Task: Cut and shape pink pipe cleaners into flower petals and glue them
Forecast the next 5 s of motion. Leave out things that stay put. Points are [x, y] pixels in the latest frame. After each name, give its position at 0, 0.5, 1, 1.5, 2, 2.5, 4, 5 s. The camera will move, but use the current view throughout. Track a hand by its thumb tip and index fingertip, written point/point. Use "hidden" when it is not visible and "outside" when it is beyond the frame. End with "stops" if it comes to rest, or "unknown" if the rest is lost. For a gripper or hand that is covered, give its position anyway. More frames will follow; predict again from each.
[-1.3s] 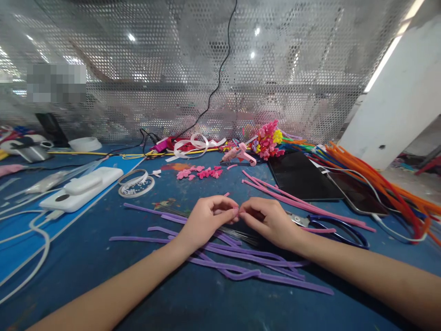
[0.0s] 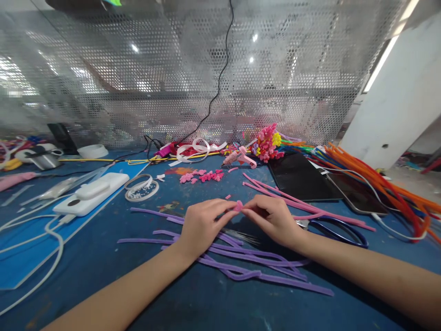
pink pipe cleaner: [240, 206] [240, 209] [240, 203] [240, 233] [235, 211] [234, 212] [235, 213] [245, 214]
left hand: [237, 214]/[241, 207] [237, 215]/[245, 211] [241, 208]/[242, 207] [217, 193]/[216, 190] [224, 196]/[212, 191] [227, 200]/[216, 193] [229, 201]/[218, 195] [233, 205]/[222, 197]
right hand: [245, 211]/[242, 214] [245, 215]/[241, 217] [245, 211]/[242, 212] [243, 251]/[234, 251] [243, 230]/[248, 253] [242, 229]/[247, 253] [241, 230]/[246, 257] [252, 200]/[257, 217]

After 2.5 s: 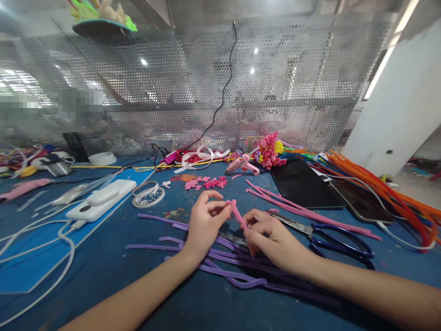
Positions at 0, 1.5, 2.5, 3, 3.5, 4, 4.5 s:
pink pipe cleaner: [240, 218] [240, 219] [250, 221] [246, 217] [264, 217] [251, 243] [264, 215]
left hand: [233, 206]/[222, 200] [235, 207]/[224, 202] [238, 211]/[227, 204] [240, 214]/[230, 207] [245, 214]/[232, 208] [252, 225]/[241, 217] [263, 249]/[251, 236]
right hand: [247, 235]/[253, 260] [246, 236]/[252, 263] [257, 207]/[262, 223] [253, 218]/[265, 233] [257, 196]/[243, 202] [258, 208]/[256, 209] [281, 179]/[278, 179]

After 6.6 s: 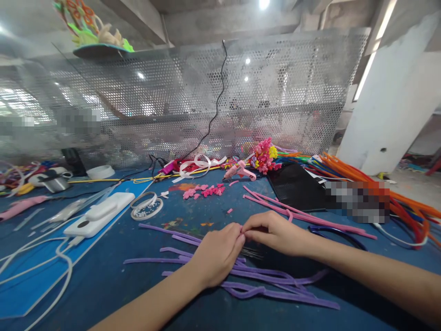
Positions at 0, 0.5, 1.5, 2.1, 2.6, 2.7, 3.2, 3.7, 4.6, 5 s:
pink pipe cleaner: [288, 214] [287, 214] [244, 231] [244, 231] [248, 246] [250, 251] [253, 232] [282, 197] [247, 231] [264, 213]
left hand: [244, 236]/[243, 245] [244, 234]/[241, 248] [245, 232]/[241, 249] [246, 235]/[243, 241] [244, 240]/[234, 260] [247, 249]/[234, 259] [243, 241]/[240, 245] [249, 239]/[244, 255] [245, 237]/[248, 239] [232, 215]/[230, 222]
right hand: [247, 235]/[243, 242] [250, 236]/[244, 245] [245, 236]/[245, 236] [249, 237]/[253, 243] [252, 248]/[262, 252] [255, 259]/[268, 268] [253, 242]/[262, 237] [256, 249]/[267, 259] [251, 235]/[255, 237] [296, 220]/[292, 212]

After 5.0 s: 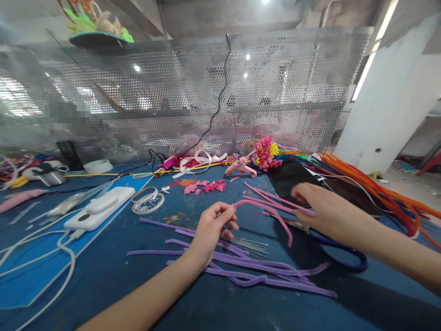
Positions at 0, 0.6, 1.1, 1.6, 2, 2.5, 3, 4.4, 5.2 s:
pink pipe cleaner: [265, 207] [245, 185] [236, 177] [247, 197] [249, 208] [249, 208] [239, 201] [243, 198] [234, 205]
blue-handled scissors: [316, 236] [316, 219] [289, 248] [251, 229] [275, 230] [323, 231] stops
small pink pipe-cleaner petal piece: hidden hidden hidden hidden [208, 194] [192, 186] hidden hidden hidden
left hand: [236, 208]/[234, 215] [214, 200]/[212, 202] [213, 199]/[211, 200] [229, 210]/[228, 209] [219, 197]/[218, 195] [198, 191]/[199, 184] [232, 208]/[238, 202] [240, 211]/[240, 199] [230, 208]/[227, 198]
right hand: [297, 213]/[293, 206] [324, 223]/[330, 227] [272, 239]/[300, 261] [237, 230]/[263, 246] [261, 227]/[285, 242] [293, 208]/[291, 209] [245, 201]/[241, 205] [244, 202]/[243, 205] [241, 205]/[238, 207]

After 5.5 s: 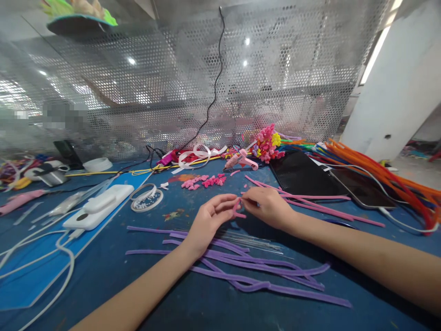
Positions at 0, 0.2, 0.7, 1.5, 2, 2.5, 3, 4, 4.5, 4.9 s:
pink pipe cleaner: [237, 208] [239, 208] [230, 205] [260, 230] [260, 234] [237, 234] [236, 211] [232, 207] [244, 230] [246, 229]
left hand: [236, 212]/[237, 198] [237, 212]/[236, 199] [228, 204]/[221, 198] [226, 217]/[236, 213] [224, 217]/[232, 213] [238, 228]/[231, 234] [225, 216]/[231, 215] [234, 209]/[229, 206] [238, 210]/[228, 210] [241, 214]/[232, 206]
right hand: [244, 200]/[245, 207] [243, 202]/[245, 209] [236, 208]/[243, 215] [234, 213]/[237, 216] [234, 216]/[236, 217] [247, 240]/[242, 238] [235, 217]/[246, 221] [237, 214]/[236, 215] [236, 209]/[238, 211] [237, 209]/[240, 214]

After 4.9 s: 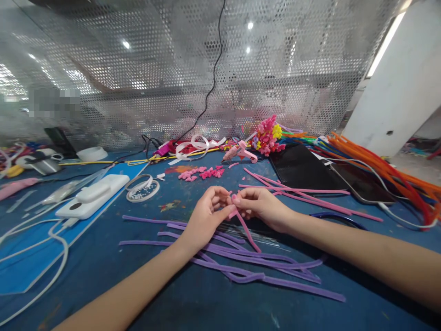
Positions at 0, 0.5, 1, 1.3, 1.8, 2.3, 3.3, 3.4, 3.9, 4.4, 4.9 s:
pink pipe cleaner: [243, 222] [242, 222] [244, 220] [234, 211] [234, 210] [235, 204] [237, 222] [237, 223] [235, 212] [227, 203] [230, 201]
left hand: [237, 206]/[229, 198] [234, 202]/[231, 196] [234, 196]/[230, 206] [232, 202]/[231, 206] [230, 204]/[227, 208] [236, 201]/[234, 202] [234, 202]/[236, 207] [234, 204]/[236, 212] [227, 195]/[227, 197] [224, 193]/[222, 197] [228, 199]/[229, 204]
right hand: [234, 201]/[237, 207] [234, 201]/[239, 203] [235, 201]/[238, 205] [235, 202]/[236, 205] [235, 200]/[235, 206] [237, 195]/[237, 199] [236, 203]/[237, 208] [236, 204]/[237, 210] [235, 211]/[228, 210] [232, 207]/[226, 216] [232, 203]/[235, 218]

